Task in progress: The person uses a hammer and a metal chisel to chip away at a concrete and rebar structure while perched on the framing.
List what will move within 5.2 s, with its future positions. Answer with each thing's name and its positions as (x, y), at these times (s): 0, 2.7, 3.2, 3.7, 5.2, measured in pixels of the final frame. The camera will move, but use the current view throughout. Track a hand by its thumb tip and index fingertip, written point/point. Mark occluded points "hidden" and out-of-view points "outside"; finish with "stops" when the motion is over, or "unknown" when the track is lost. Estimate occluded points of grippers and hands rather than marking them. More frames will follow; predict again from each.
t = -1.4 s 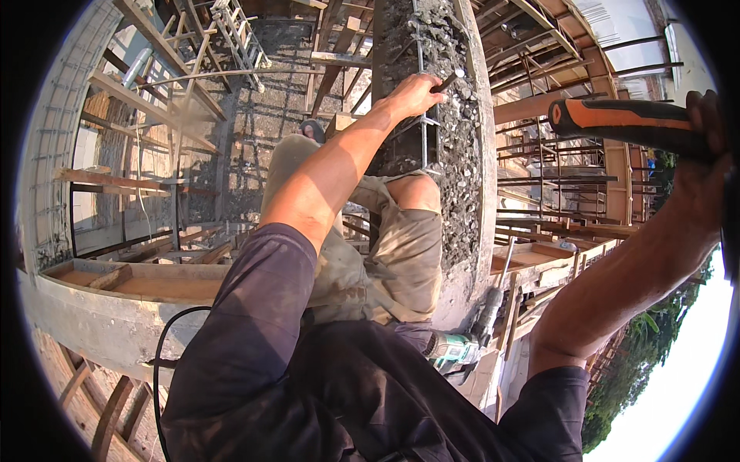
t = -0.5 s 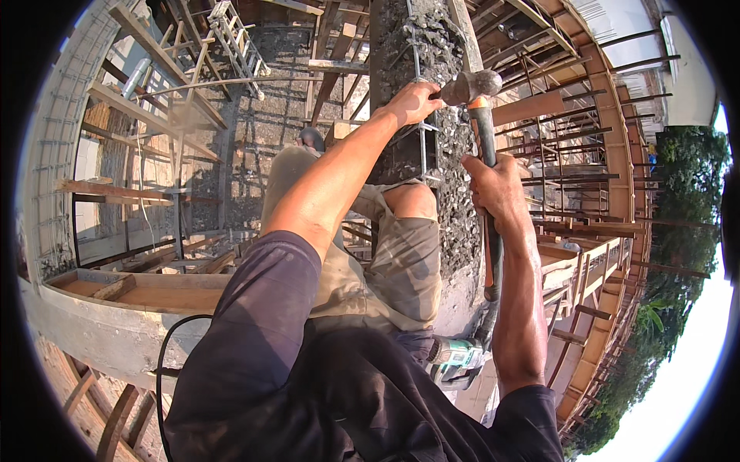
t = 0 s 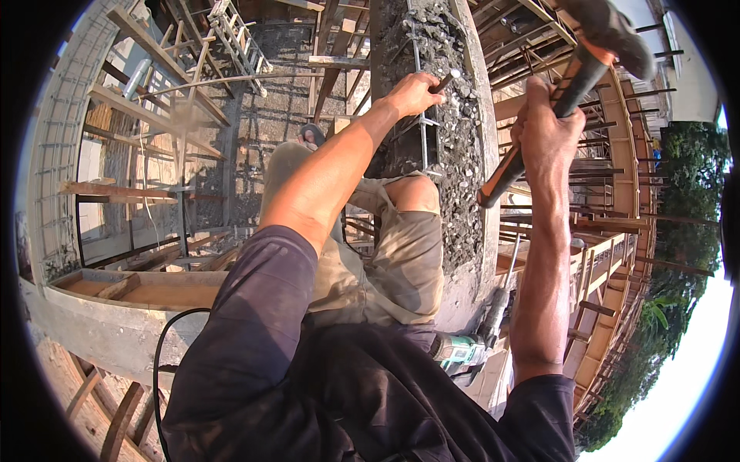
hammer with orange and black handle: (564, 102) (490, 163) (553, 106) (685, 106) (627, 104)
right hand: (531, 83)/(533, 110) (470, 153)/(478, 168) (552, 87)/(545, 110) (646, 44)/(639, 64) (655, 56)/(641, 48)

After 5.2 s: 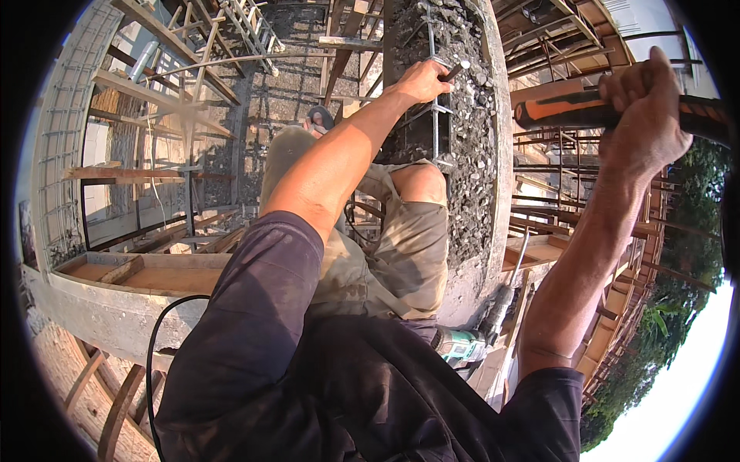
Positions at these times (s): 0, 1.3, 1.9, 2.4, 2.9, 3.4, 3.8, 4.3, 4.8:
hammer with orange and black handle: (653, 113) (655, 87) (690, 126) (593, 141) (488, 157) (492, 146) (651, 174) (500, 159) (490, 156)
long metal chisel: (437, 85) (429, 90) (439, 93) (433, 93) (428, 92) (433, 93) (430, 97) stops
left hand: (451, 88)/(447, 82) (440, 91)/(438, 85) (451, 95)/(448, 90) (448, 95)/(443, 91) (442, 92)/(437, 86) (445, 95)/(441, 83) (446, 97)/(437, 83) (441, 98)/(434, 84) (441, 102)/(439, 87)
right hand: (687, 68)/(672, 56) (651, 44)/(637, 62) (661, 65)/(660, 103) (566, 106)/(576, 139) (469, 148)/(482, 165) (490, 127)/(495, 144) (653, 85)/(652, 122) (483, 154)/(493, 168) (482, 150)/(487, 163)

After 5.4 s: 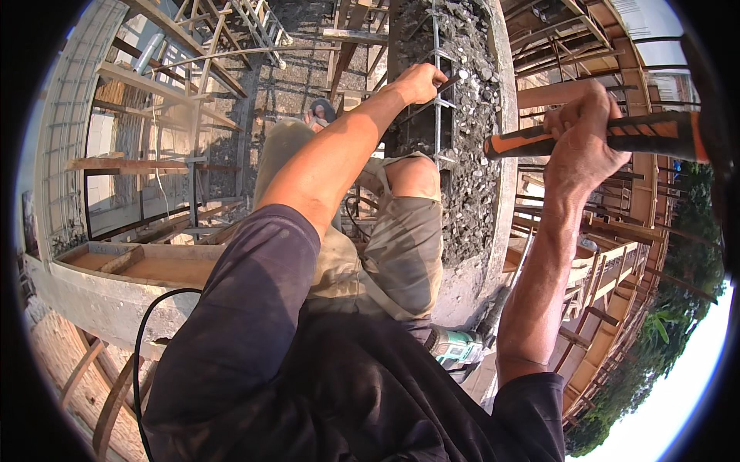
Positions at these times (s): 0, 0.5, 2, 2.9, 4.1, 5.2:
hammer with orange and black handle: (624, 133) (657, 177) (482, 265) (449, 294) hidden (518, 107)
long metal chisel: (429, 96) (430, 94) (448, 98) (446, 96) (445, 103) (436, 99)
left hand: (434, 95)/(443, 80) (437, 97)/(450, 84) (487, 85)/(461, 100) (487, 77)/(472, 89) (491, 82)/(479, 98) (361, 49)/(338, 41)
right hand: (595, 106)/(584, 132) (667, 88)/(665, 140) (472, 254)/(474, 265) (439, 286)/(440, 294) (445, 299)/(447, 306) (504, 117)/(515, 120)

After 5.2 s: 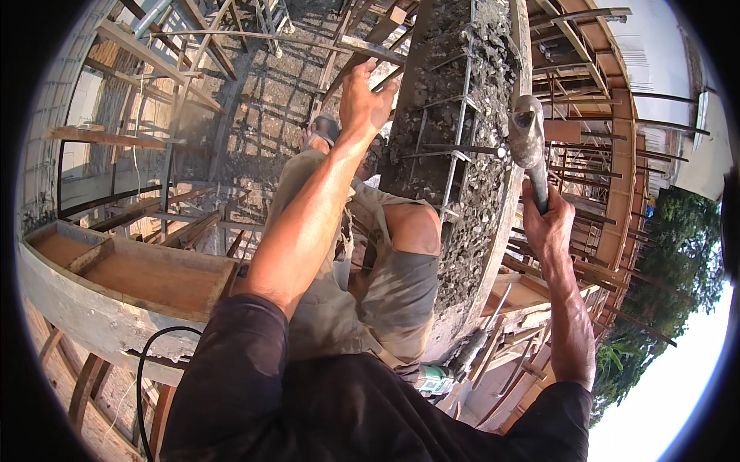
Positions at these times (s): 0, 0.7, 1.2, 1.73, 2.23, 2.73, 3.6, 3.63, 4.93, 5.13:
hammer with orange and black handle: (540, 191) (527, 220) (539, 284) (520, 276) (539, 303) (523, 310) (459, 336) (458, 336) (444, 349) (444, 349)
long metal chisel: (456, 149) (456, 149) (456, 149) (456, 149) (456, 149) (456, 149) (483, 110) (484, 113) (462, 149) (459, 154)
left hand: (396, 84)/(370, 65) (396, 82)/(372, 69) (390, 92)/(371, 81) (386, 99)/(367, 89) (394, 103)/(377, 93) (438, 131)/(423, 89) (520, 115)/(505, 134) (521, 116)/(505, 134) (436, 81)/(417, 68) (435, 81)/(417, 70)
right hand: (525, 197)/(533, 201) (515, 229)/(520, 225) (560, 237)/(550, 255) (539, 225)/(533, 242) (561, 266)/(556, 282) (527, 271)/(526, 285) (431, 330)/(431, 338) (430, 331)/(431, 340) (491, 120)/(479, 139) (499, 126)/(477, 151)

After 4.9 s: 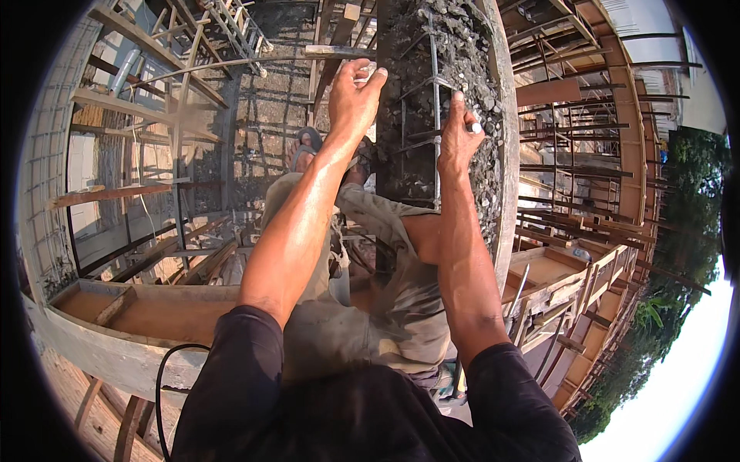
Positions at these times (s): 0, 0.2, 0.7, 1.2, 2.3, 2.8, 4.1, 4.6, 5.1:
hammer with orange and black handle: (458, 372) (458, 372) (458, 372) (458, 372) (458, 372) (458, 372) (471, 346) (470, 345) (525, 395)
long metal chisel: (439, 133) (435, 138) (513, 128) (424, 118) (419, 149) (583, 228) (598, 137) (538, 125) (561, 248)
left hand: (384, 72)/(365, 64) (384, 72)/(365, 66) (389, 74)/(371, 69) (374, 71)/(359, 69) (367, 63)/(355, 62) (581, 246)/(577, 215) (609, 149)/(572, 167) (560, 126)/(528, 153) (581, 262)/(560, 257)
right hand: (457, 96)/(451, 119) (467, 101)/(450, 133) (650, 87)/(620, 134) (446, 67)/(429, 98) (456, 100)/(436, 127) (717, 250)/(676, 282) (452, 336)/(462, 333) (451, 337)/(459, 334) (502, 371)/(489, 379)

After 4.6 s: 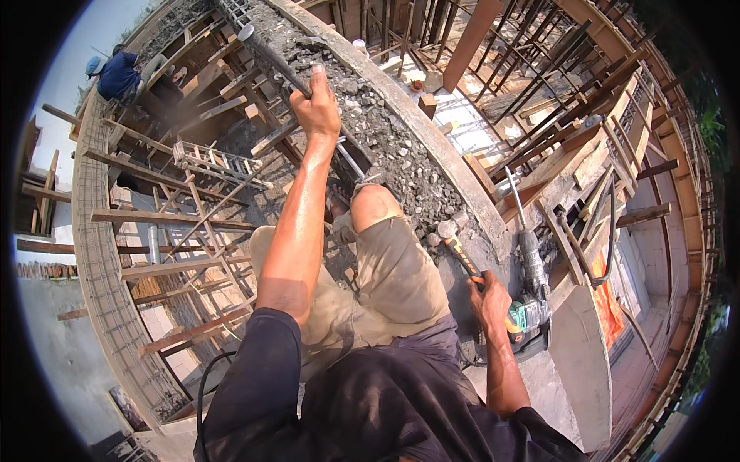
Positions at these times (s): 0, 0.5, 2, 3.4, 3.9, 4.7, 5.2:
hammer with orange and black handle: (478, 280) (522, 291) (656, 315) (578, 266) (579, 284) (548, 307) (577, 321)
long metal chisel: (302, 87) (467, 126) (486, 129) (485, 132) (483, 152) (445, 147) (446, 136)
left hand: (319, 67)/(326, 102) (489, 116)/(469, 132) (502, 123)/(492, 135) (497, 132)/(481, 141) (530, 177)/(523, 176) (506, 137)/(475, 160) (499, 126)/(484, 142)
right hand: (472, 284)/(483, 277) (514, 286)/(513, 304) (668, 268)/(648, 299) (582, 244)/(582, 274) (569, 278)/(570, 298) (538, 294)/(543, 314) (565, 299)/(564, 317)

